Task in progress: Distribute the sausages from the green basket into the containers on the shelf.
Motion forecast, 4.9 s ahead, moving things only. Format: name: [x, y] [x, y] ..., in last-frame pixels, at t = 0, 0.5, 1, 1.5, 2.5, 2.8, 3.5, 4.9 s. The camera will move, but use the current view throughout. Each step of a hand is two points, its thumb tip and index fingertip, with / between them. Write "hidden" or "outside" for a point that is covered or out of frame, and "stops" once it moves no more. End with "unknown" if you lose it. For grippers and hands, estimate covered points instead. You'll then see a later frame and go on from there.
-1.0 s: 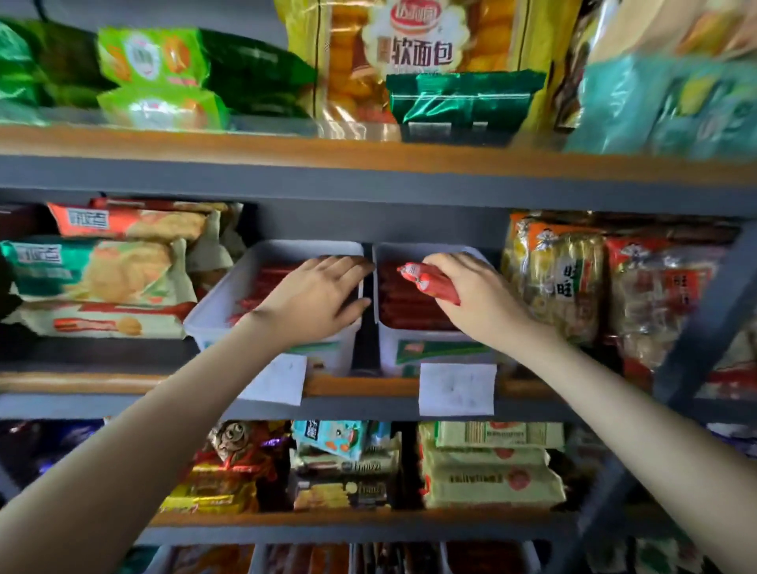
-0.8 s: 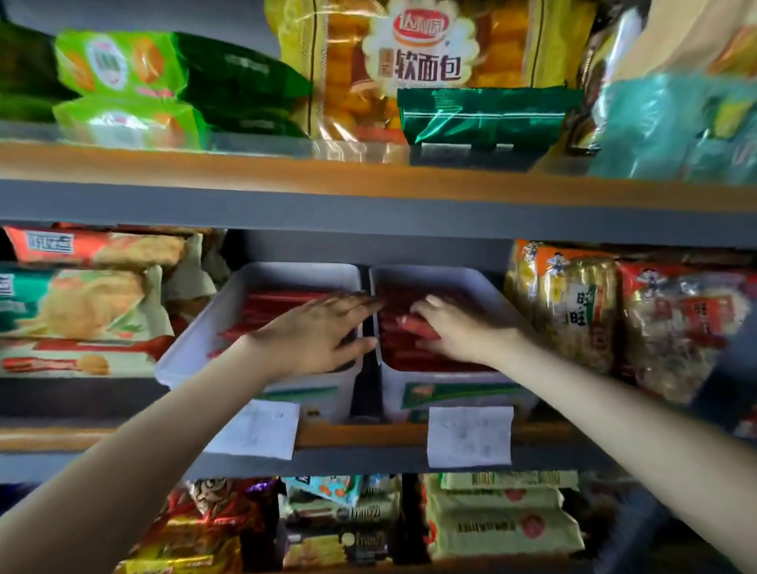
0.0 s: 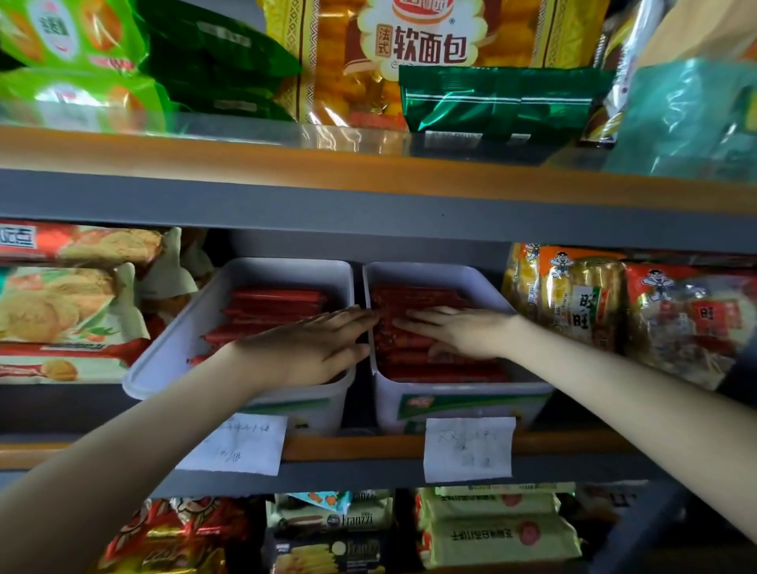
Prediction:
left hand: [367, 342]/[382, 304] [387, 344]/[386, 319] [423, 464]/[404, 389] [330, 444]/[339, 373] [515, 399]/[491, 348] [576, 375]/[557, 315] [579, 368]/[550, 323] [80, 382]/[39, 268]
right hand: [425, 351]/[400, 307] [448, 345]/[430, 321] [503, 429]/[497, 366] [471, 441]/[468, 364] [563, 353]/[571, 312] [552, 383]/[593, 306] [553, 357]/[562, 291] [110, 301]/[83, 240]

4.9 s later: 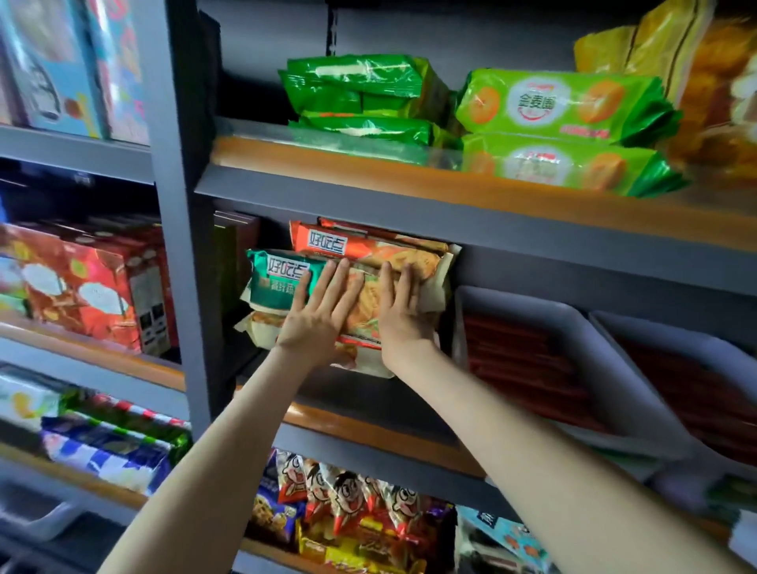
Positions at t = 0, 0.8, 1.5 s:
left hand: [350, 372]/[347, 273] [532, 445]/[464, 390] [664, 475]/[606, 401]
right hand: [397, 310]/[393, 257] [530, 387]/[516, 334] [719, 462]/[699, 463]

